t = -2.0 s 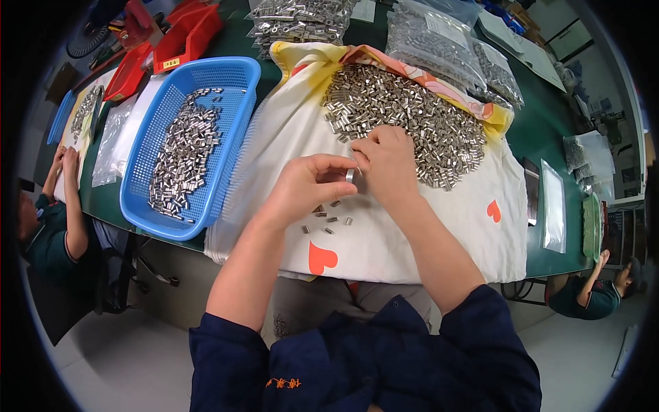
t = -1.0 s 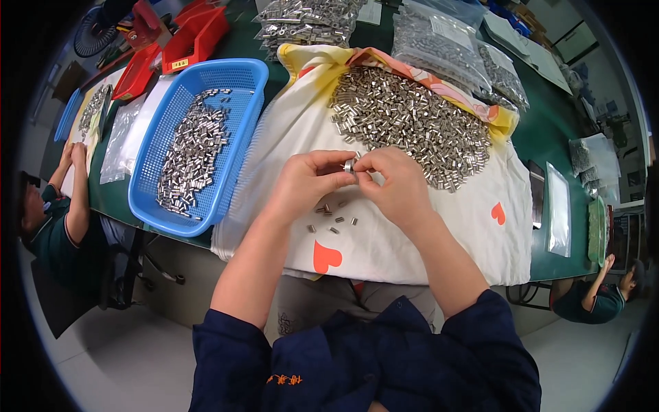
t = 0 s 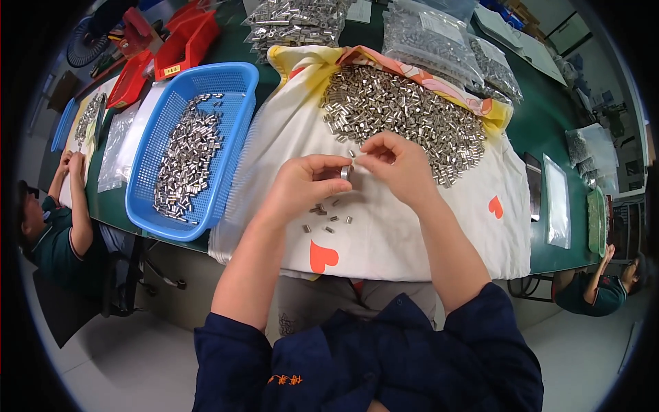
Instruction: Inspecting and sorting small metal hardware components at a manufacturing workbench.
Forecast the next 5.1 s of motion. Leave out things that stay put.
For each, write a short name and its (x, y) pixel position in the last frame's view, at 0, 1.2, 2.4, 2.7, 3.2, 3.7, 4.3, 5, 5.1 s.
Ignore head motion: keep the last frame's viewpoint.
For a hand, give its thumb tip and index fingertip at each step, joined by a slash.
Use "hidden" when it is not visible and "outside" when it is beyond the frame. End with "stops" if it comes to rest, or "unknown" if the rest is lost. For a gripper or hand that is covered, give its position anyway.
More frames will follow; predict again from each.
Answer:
round metal ring gauge: (345, 173) (339, 164) (344, 173) (340, 165) (339, 165) (350, 176) (337, 152) (325, 156) (322, 155)
small metal sleeve: (358, 158) (345, 164) hidden hidden hidden hidden hidden hidden hidden
small metal sleeve: hidden hidden (358, 152) (357, 156) (345, 165) hidden hidden hidden hidden
small metal sleeve: hidden hidden hidden hidden hidden (378, 151) (345, 159) hidden hidden
left hand: (344, 185)/(346, 163) (339, 176)/(343, 154) (345, 184)/(349, 164) (341, 178)/(345, 156) (342, 176)/(343, 154) (350, 188)/(351, 167) (334, 155)/(338, 138) (317, 149)/(326, 139) (310, 148)/(321, 138)
right hand: (363, 159)/(364, 153) (353, 169)/(352, 162) (364, 159)/(363, 155) (363, 160)/(360, 155) (353, 170)/(354, 163) (382, 157)/(380, 148) (361, 174)/(352, 161) (334, 118)/(333, 110) (355, 122)/(354, 114)

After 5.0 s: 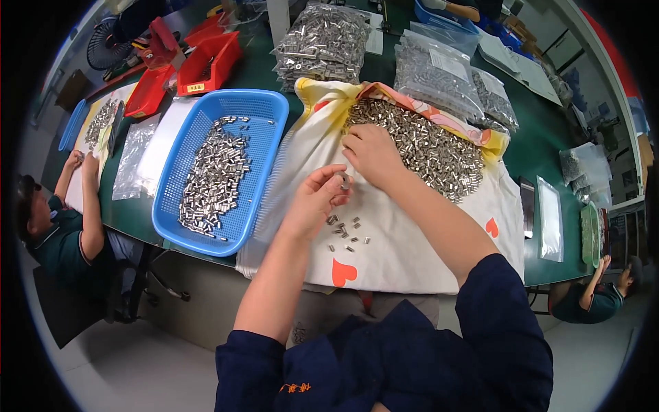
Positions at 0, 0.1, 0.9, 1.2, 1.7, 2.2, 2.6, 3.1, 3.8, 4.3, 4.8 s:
round metal ring gauge: (344, 183) (341, 182) (311, 180) (306, 189) (311, 201) (311, 201) (311, 205) (306, 205) (308, 204) (302, 203) (301, 207)
large pile of metal sleeves: (420, 146) (419, 147) (419, 155) (412, 153) (409, 158) (412, 153) (414, 150) (413, 154) (408, 157) (416, 152) (416, 152)
left hand: (338, 177)/(345, 168) (332, 175)/(340, 166) (303, 173)/(313, 166) (296, 180)/(306, 173) (304, 190)/(312, 182) (307, 187)/(314, 181) (308, 190)/(312, 186) (302, 192)/(308, 185) (302, 191)/(309, 187) (303, 192)/(308, 183) (305, 206)/(311, 192)
right hand: (350, 148)/(349, 140) (368, 152)/(368, 145) (374, 170)/(374, 164) (398, 178)/(397, 164) (404, 148)/(402, 125) (392, 155)/(390, 140) (401, 186)/(394, 160) (434, 202)/(425, 172) (392, 167)/(384, 144) (338, 258)/(327, 231) (363, 165)/(356, 160)

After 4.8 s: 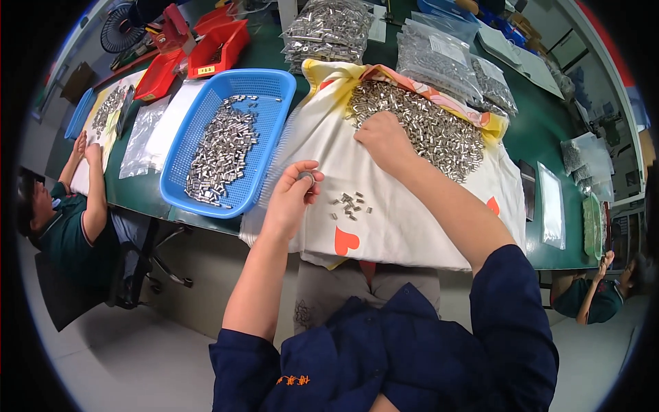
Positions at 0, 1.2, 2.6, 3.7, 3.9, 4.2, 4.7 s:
round metal ring gauge: (306, 179) (347, 160) (353, 160) (357, 178) (361, 183) (359, 177) (354, 164)
small metal sleeve: (356, 134) (354, 156) (358, 158) hidden hidden hidden hidden
left hand: (310, 178)/(315, 165) (346, 164)/(351, 146) (350, 172)/(355, 150) (354, 191)/(360, 174) (354, 195)/(363, 175) (356, 191)/(362, 172) (351, 174)/(358, 156)
right hand: (366, 141)/(360, 137) (362, 161)/(357, 156) (365, 162)/(365, 159) (360, 133)/(357, 133) (365, 133)/(363, 134) (367, 132)/(367, 132) (382, 129)/(378, 127)

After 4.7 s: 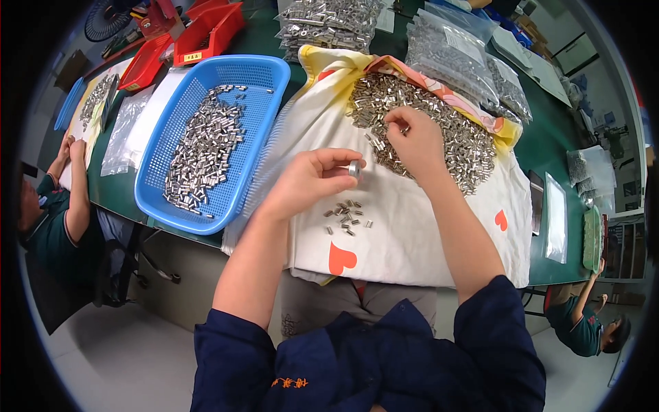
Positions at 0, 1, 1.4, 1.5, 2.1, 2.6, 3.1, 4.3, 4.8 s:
round metal ring gauge: (354, 169) (351, 170) (359, 186) (360, 182) (352, 165) (356, 177) (357, 169) (360, 187) (353, 166)
small metal sleeve: (388, 124) (358, 170) hidden hidden hidden hidden hidden hidden hidden
small metal sleeve: hidden hidden (367, 135) (366, 137) (358, 164) (364, 173) hidden hidden hidden
left hand: (351, 181)/(359, 160) (349, 179)/(355, 157) (356, 198)/(364, 177) (356, 195)/(364, 175) (348, 176)/(354, 153) (353, 190)/(361, 166) (355, 183)/(361, 162) (356, 200)/(364, 177) (352, 179)/(357, 156)
right hand: (388, 130)/(384, 126) (365, 173)/(364, 167) (371, 139)/(375, 137) (366, 138)/(372, 136) (365, 171)/(364, 165) (372, 174)/(373, 169) (370, 138)/(375, 136) (376, 145)/(381, 144) (375, 161)/(373, 154)

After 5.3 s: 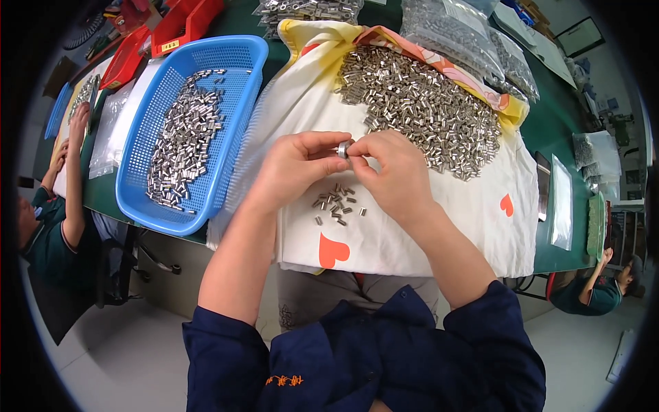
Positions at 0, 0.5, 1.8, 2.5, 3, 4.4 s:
round metal ring gauge: (343, 150) (354, 167) (341, 145) (350, 161) (350, 157) (352, 166)
small metal sleeve: hidden (381, 120) (348, 147) hidden hidden hidden
left hand: (341, 165)/(347, 137) (352, 181)/(359, 156) (340, 157)/(345, 133) (348, 174)/(354, 150) (346, 173)/(354, 147) (350, 179)/(359, 156)
right hand: (356, 155)/(359, 148) (382, 126)/(381, 120) (358, 154)/(358, 147) (378, 142)/(379, 131) (375, 126)/(374, 125) (375, 138)/(374, 138)

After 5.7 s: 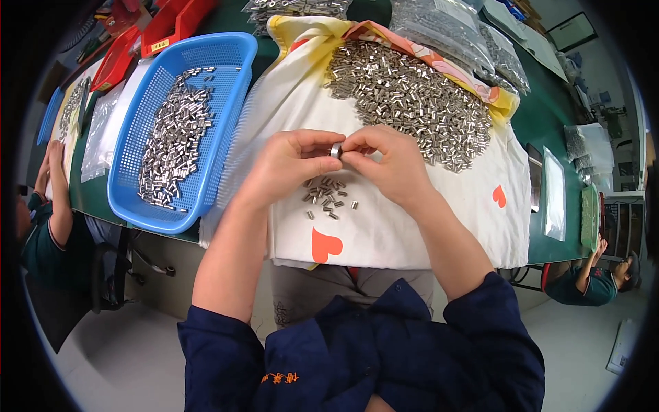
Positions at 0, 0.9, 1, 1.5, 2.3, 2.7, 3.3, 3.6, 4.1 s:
small metal sleeve: hidden hidden hidden hidden (355, 135) (341, 147) hidden hidden hidden
small metal sleeve: hidden hidden hidden hidden hidden hidden (357, 124) (356, 123) (343, 147)
right hand: (353, 159)/(351, 149) (354, 149)/(352, 140) (354, 151)/(352, 141) (355, 158)/(356, 148) (363, 142)/(357, 136) (350, 151)/(350, 145) (367, 129)/(363, 124) (364, 125)/(361, 124) (351, 153)/(350, 145)

